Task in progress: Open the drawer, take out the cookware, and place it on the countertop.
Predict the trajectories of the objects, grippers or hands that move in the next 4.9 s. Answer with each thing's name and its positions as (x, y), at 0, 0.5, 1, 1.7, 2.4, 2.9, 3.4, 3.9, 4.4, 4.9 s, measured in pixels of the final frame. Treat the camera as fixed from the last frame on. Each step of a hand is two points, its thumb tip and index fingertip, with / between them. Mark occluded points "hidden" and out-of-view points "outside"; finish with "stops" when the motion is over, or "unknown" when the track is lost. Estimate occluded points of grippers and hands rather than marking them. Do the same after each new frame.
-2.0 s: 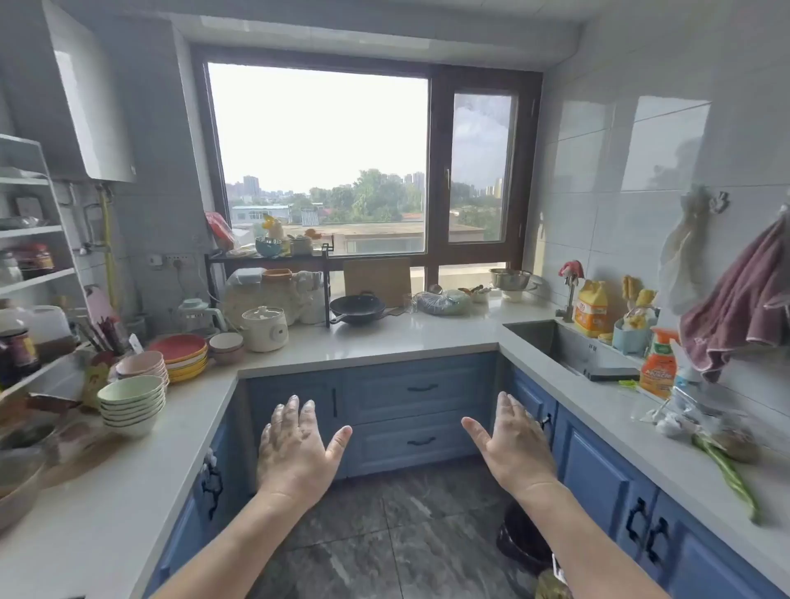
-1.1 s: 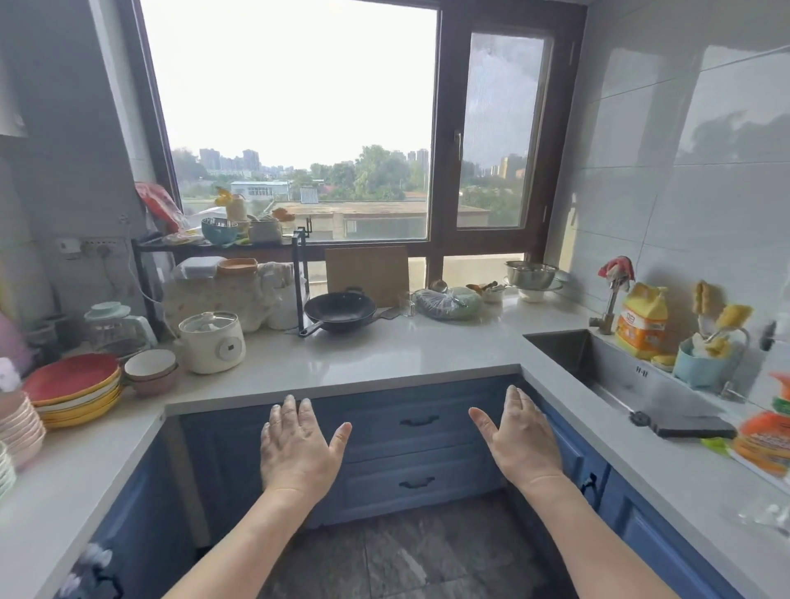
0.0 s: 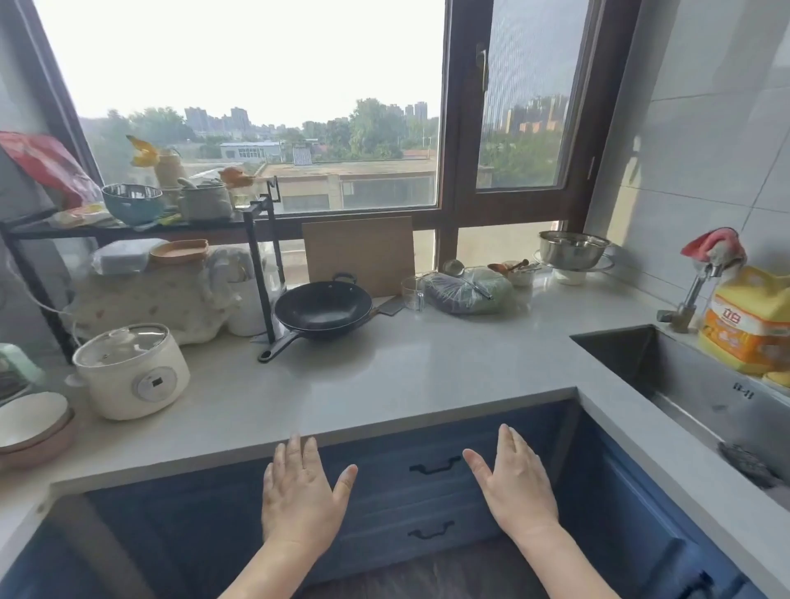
wide blue drawer with wire rack: (432, 467) (432, 467) (432, 467) (432, 467) (434, 460) (439, 466) (448, 490) (462, 505) (471, 528) (484, 545)
left hand: (348, 457)/(302, 427) (415, 425)/(374, 408) (425, 459)/(385, 440) (422, 484)/(391, 472) (425, 476)/(395, 459) (427, 480)/(397, 465) (411, 475)/(380, 464) (414, 500)/(387, 521) (422, 524)/(395, 543) (430, 552)/(402, 575)
right hand: (467, 447)/(508, 418) (482, 408)/(507, 390) (490, 438)/(516, 417) (449, 472)/(465, 455) (424, 483)/(434, 462) (432, 486)/(437, 468) (433, 533)/(452, 539) (493, 480)/(496, 464) (505, 505)/(509, 494) (520, 527)/(521, 518)

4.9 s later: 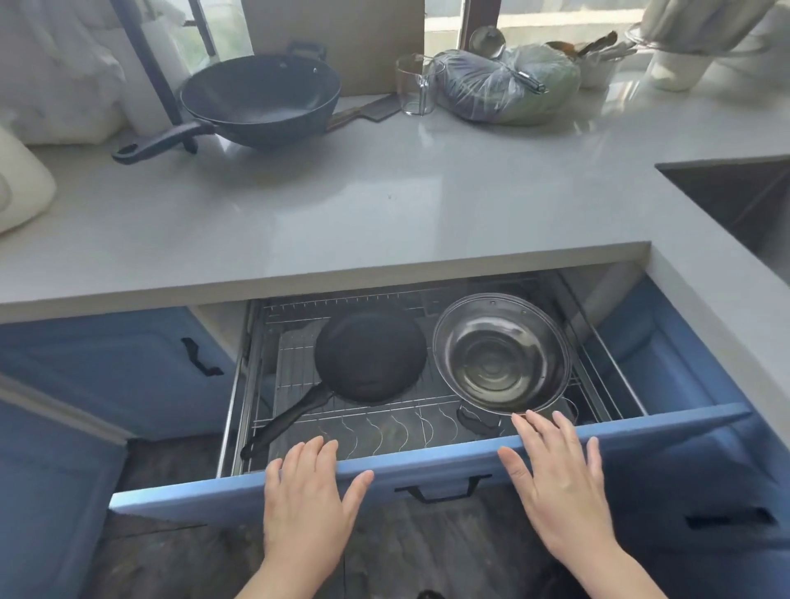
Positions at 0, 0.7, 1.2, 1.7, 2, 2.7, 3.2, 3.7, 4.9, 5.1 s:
wide blue drawer with wire rack: (442, 473) (437, 493) stops
stainless steel basin with two black handles: (500, 353) (500, 353) (500, 353) (501, 356) (499, 359) (480, 356) (453, 344) (473, 361) (451, 208) (449, 192)
left hand: (361, 462)/(329, 472) (403, 395)/(359, 382) (466, 372)/(435, 316) (452, 384)/(459, 311) (448, 388)/(461, 314) (426, 379)/(447, 298) (388, 368)/(390, 283) (395, 391)/(399, 299) (380, 230)/(385, 157) (380, 209)/(383, 154)
right hand: (508, 447)/(514, 420) (551, 360)/(559, 339) (540, 379)/(543, 311) (563, 400)/(551, 317) (560, 406)/(543, 322) (543, 400)/(527, 312) (536, 379)/(502, 289) (578, 402)/(524, 305) (518, 235)/(506, 157) (509, 222)/(505, 147)

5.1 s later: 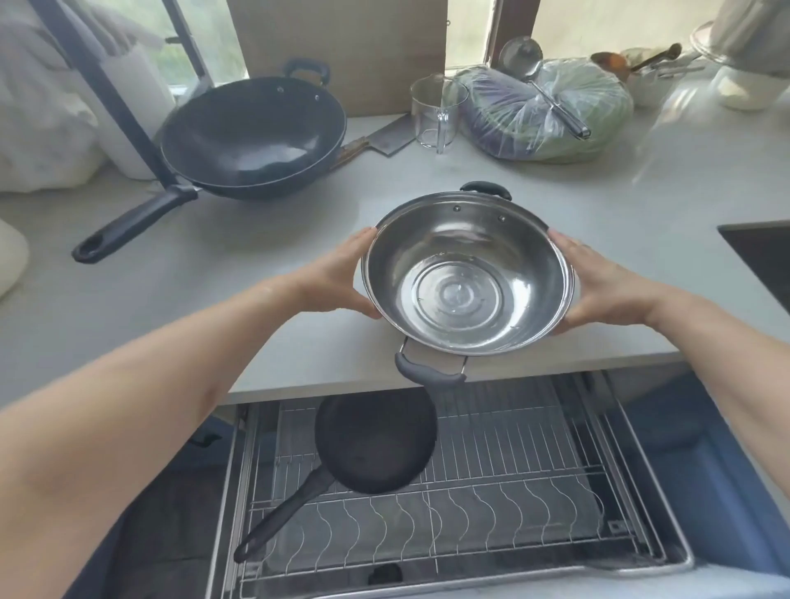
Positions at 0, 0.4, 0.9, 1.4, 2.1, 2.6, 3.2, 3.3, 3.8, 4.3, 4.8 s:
stainless steel basin with two black handles: (468, 274) (468, 259) stops
black flat frying pan: (375, 436) (375, 436) (375, 436) (375, 436) (377, 433) (379, 433) (399, 448) (414, 456) (437, 503) (341, 528) (275, 378)
left hand: (385, 315)/(391, 239) (382, 278)/(358, 218) (352, 388)/(342, 337) (343, 502)/(323, 420) (341, 493)/(324, 411) (349, 487)/(317, 409) (359, 503)/(333, 407) (367, 507)/(348, 406) (370, 568)/(358, 430) outside/(235, 445) (186, 441)/(217, 327)
right hand: (540, 336)/(539, 228) (532, 331)/(553, 226) (517, 471)/(510, 395) (449, 485)/(443, 397) (427, 468)/(422, 384) (425, 469)/(420, 384) (456, 493)/(450, 393) (473, 502)/(467, 399) (509, 586)/(510, 429) outside/(445, 428) (320, 464)/(358, 327)

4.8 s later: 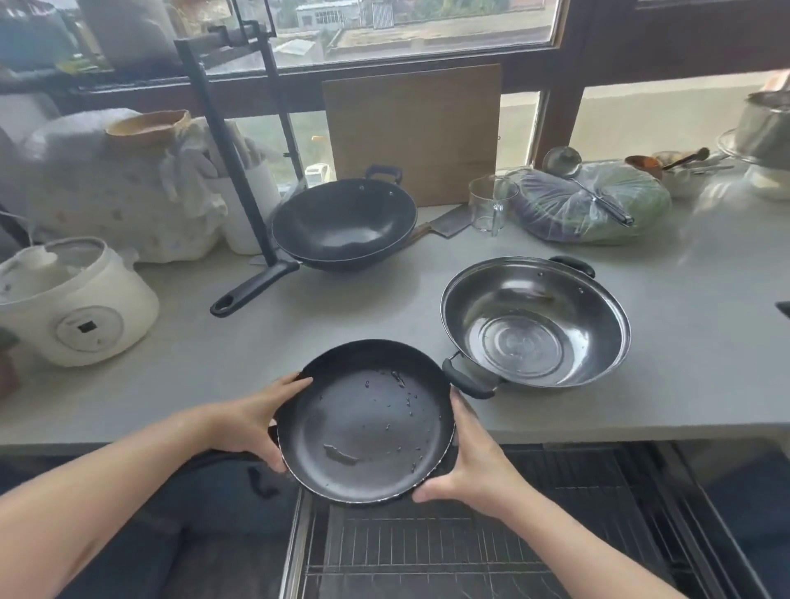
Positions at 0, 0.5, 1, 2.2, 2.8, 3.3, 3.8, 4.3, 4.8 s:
wide blue drawer with wire rack: (481, 562) (481, 562) (481, 562) outside (520, 581) (500, 504) (490, 478) (486, 468) (489, 471)
black flat frying pan: (364, 421) (370, 372) (369, 359) stops
left hand: (284, 474)/(311, 375) (290, 402)/(322, 338) (308, 410)/(313, 350) outside (375, 562)/(332, 523) (361, 513)/(309, 496) (366, 477)/(325, 467) (390, 474)/(363, 444) (484, 374)/(442, 313)
right hand: (408, 504)/(438, 379) (389, 439)/(428, 373) (448, 473)/(494, 414) outside (610, 571)/(699, 558) (591, 499)/(673, 489) (582, 469)/(648, 458) (593, 467)/(651, 445) (617, 388)/(659, 313)

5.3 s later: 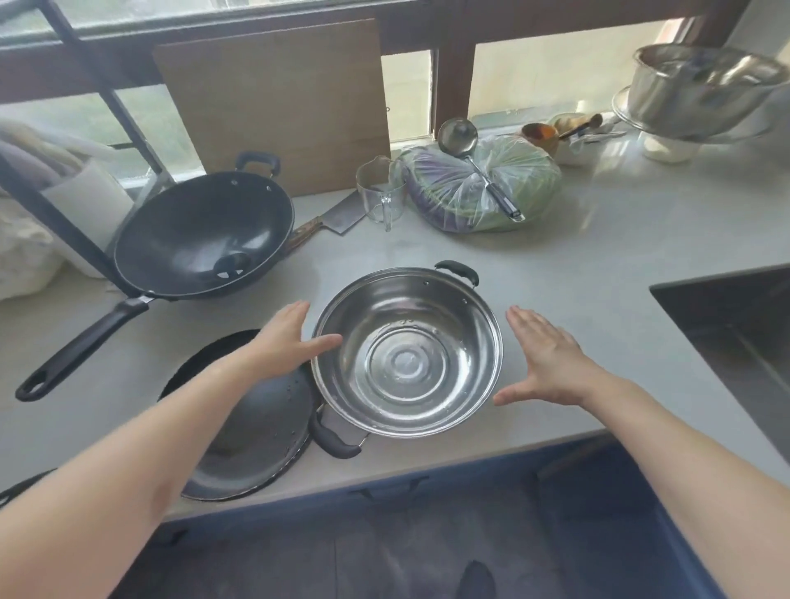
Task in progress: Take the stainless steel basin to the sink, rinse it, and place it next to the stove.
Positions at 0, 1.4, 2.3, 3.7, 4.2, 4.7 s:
stainless steel basin with two black handles: (406, 352) (519, 322) outside (773, 416) stops
left hand: (340, 337)/(306, 298) (430, 340)/(461, 265) (775, 333)/outside (706, 345)/(780, 365) outside outside
right hand: (487, 399)/(509, 304) (597, 374)/(604, 285) outside (775, 463)/outside unknown

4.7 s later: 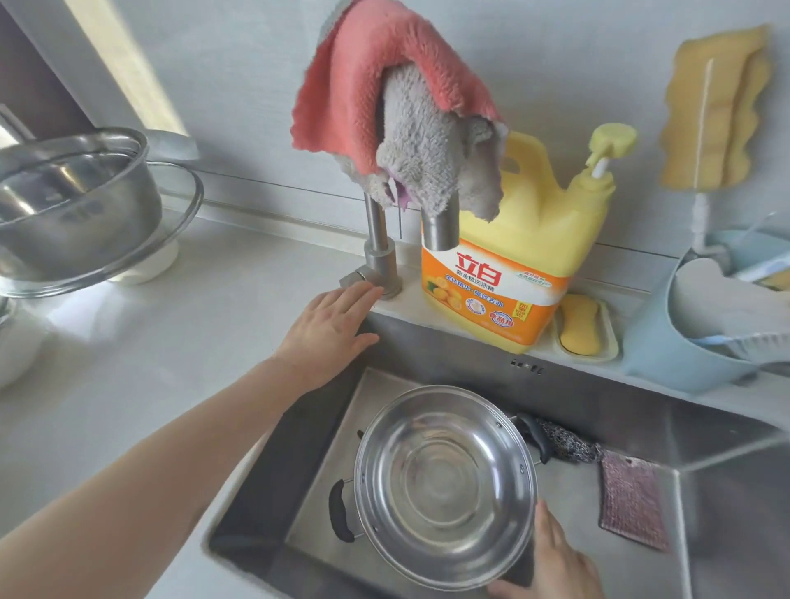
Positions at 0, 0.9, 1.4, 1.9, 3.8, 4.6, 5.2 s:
stainless steel basin with two black handles: (444, 487) (445, 487) (445, 487) (446, 488) (466, 507) (460, 468) (493, 511)
left hand: (375, 333)/(377, 286) (376, 431)/(357, 378) (370, 538)/(359, 432) (379, 535)/(363, 426) (354, 544)/(378, 393) (355, 522)/(366, 357) (367, 529)/(387, 384)
right hand: (493, 585)/(552, 484) (479, 574)/(551, 494) (490, 563)/(548, 470) (518, 564)/(523, 439) (584, 577)/(563, 403) (574, 555)/(569, 380) (623, 577)/(589, 392)

